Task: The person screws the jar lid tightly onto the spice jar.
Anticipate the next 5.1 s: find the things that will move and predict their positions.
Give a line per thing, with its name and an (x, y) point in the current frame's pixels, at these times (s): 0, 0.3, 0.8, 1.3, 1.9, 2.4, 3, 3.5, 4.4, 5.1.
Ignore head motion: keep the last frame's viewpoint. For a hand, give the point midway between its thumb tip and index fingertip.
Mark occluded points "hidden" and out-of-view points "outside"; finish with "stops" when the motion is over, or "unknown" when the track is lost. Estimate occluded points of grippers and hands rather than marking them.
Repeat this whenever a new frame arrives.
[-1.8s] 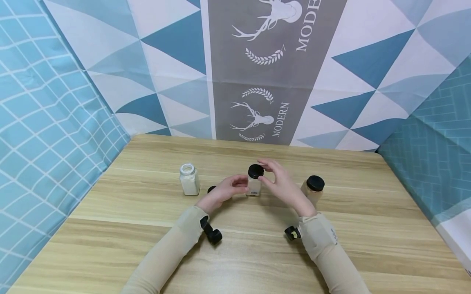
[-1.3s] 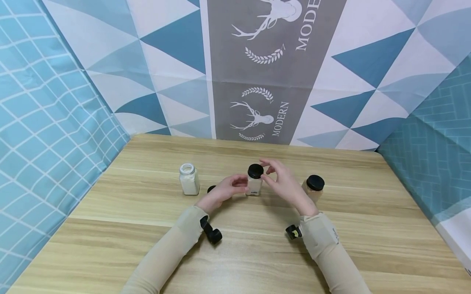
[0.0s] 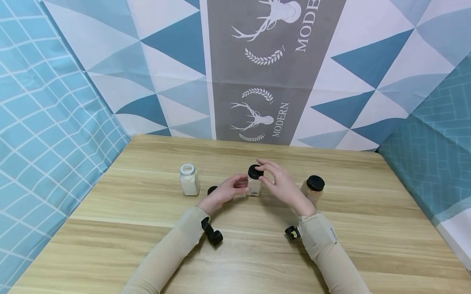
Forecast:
left hand: (245, 183) (245, 183) (245, 183) (245, 184) (245, 183) (240, 185) (225, 194) (207, 204) (176, 191) (180, 184)
right hand: (253, 174) (252, 173) (252, 174) (252, 174) (252, 173) (248, 174) (237, 175) (231, 178) (209, 185) (205, 192)

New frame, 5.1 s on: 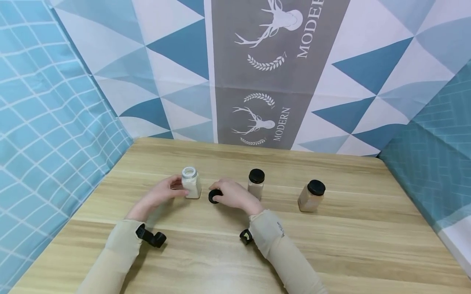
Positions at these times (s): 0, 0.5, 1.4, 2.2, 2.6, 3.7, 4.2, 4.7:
black jar lid: (215, 196) (213, 198) (211, 191) (201, 171) (195, 170) (189, 172) stops
right hand: (206, 194) (203, 199) (201, 190) (194, 169) (187, 168) (181, 172) (183, 172) (186, 171)

